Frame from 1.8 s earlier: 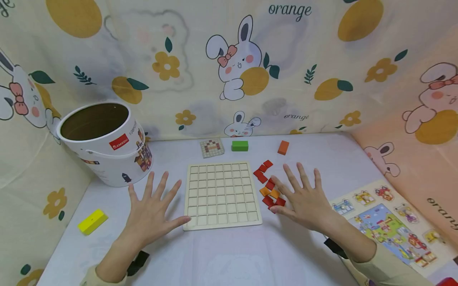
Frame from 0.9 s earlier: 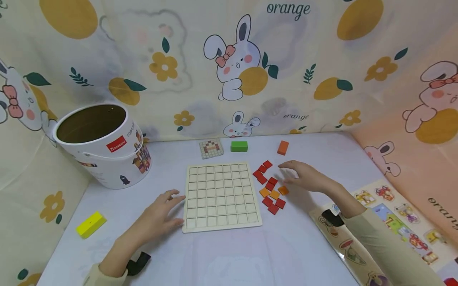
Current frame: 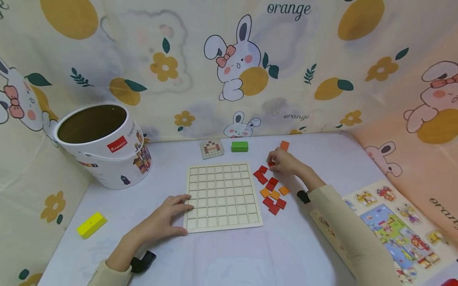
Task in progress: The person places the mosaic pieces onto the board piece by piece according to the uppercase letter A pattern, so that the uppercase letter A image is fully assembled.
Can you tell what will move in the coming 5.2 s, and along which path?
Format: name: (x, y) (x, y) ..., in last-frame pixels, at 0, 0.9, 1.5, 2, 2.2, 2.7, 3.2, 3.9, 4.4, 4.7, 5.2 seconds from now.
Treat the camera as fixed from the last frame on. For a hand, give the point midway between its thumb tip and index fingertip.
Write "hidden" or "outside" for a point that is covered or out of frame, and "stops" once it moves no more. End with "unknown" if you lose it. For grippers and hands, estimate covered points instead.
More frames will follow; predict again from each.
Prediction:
red square mosaic tile: (271, 164) (219, 166) stops
red square mosaic tile: (263, 169) (263, 169) (263, 169) (263, 169) (263, 169) (263, 169) (263, 165) (210, 175) stops
right hand: (273, 166) (224, 164) (222, 167) (230, 161) (252, 162) (266, 169) (265, 164) (213, 173) (214, 174) (215, 175) (239, 163)

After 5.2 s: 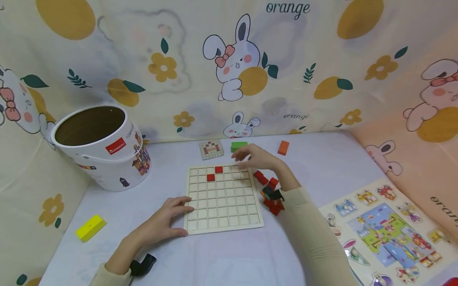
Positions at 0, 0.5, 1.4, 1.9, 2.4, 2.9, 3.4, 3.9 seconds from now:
red square mosaic tile: (274, 182) (274, 182) (263, 173) (230, 173) stops
right hand: (239, 163) (275, 179) (266, 176) (233, 172) (231, 175) (232, 174) (243, 168) (262, 173)

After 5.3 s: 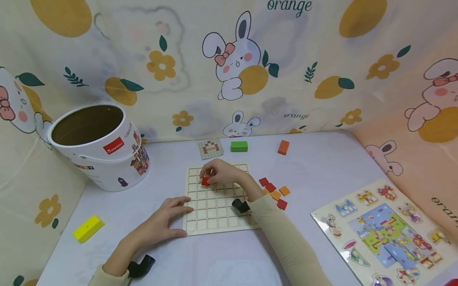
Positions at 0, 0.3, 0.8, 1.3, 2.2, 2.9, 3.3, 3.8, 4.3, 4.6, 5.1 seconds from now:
red square mosaic tile: (270, 188) (270, 188) (270, 188) (270, 188) (270, 188) (272, 187) (261, 179) (208, 191) (202, 194) stops
right hand: (209, 180) (204, 183) (203, 185) (207, 180) (275, 186) (276, 188) (263, 180) (212, 190) (207, 193) (209, 190) (206, 212)

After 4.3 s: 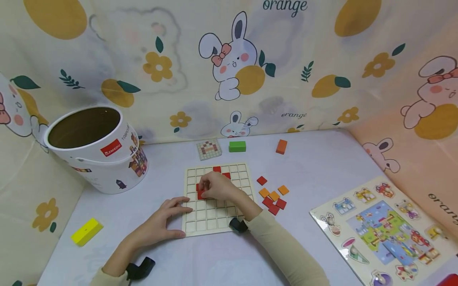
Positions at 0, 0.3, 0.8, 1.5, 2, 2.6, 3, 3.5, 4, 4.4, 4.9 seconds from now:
red square mosaic tile: (262, 180) (262, 180) (262, 180) (262, 180) (262, 180) (262, 180) (263, 176) (207, 202) (200, 204) stops
right hand: (205, 194) (207, 190) (205, 212) (201, 211) (224, 195) (264, 179) (263, 178) (212, 199) (203, 202) (204, 202) (259, 189)

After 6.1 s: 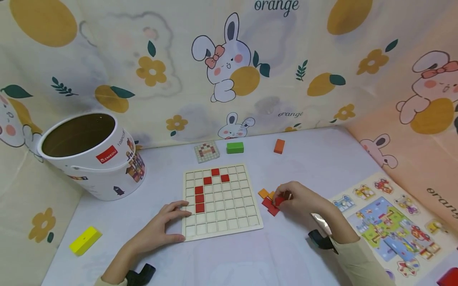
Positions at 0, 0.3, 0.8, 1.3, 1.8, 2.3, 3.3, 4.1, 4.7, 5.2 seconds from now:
red square mosaic tile: (279, 201) (251, 183) (235, 184) stops
red square mosaic tile: (267, 203) (267, 203) (267, 203) (267, 203) (267, 203) (267, 203) (267, 203) (270, 203) (265, 197) (240, 190)
right hand: (280, 203) (254, 184) (237, 182) (237, 181) (264, 191) (268, 198) (269, 206) (273, 203) (267, 198) (242, 190)

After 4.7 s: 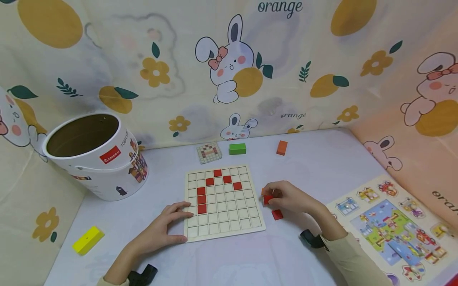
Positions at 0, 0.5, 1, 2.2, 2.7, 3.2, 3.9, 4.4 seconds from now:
red square mosaic tile: (268, 199) (243, 191) (239, 193) stops
red square mosaic tile: (278, 214) (278, 214) (278, 214) (276, 217) (277, 219) (260, 205) (241, 203) (241, 203)
right hand: (269, 200) (244, 192) (241, 194) (279, 217) (278, 221) (262, 208) (243, 202) (246, 201)

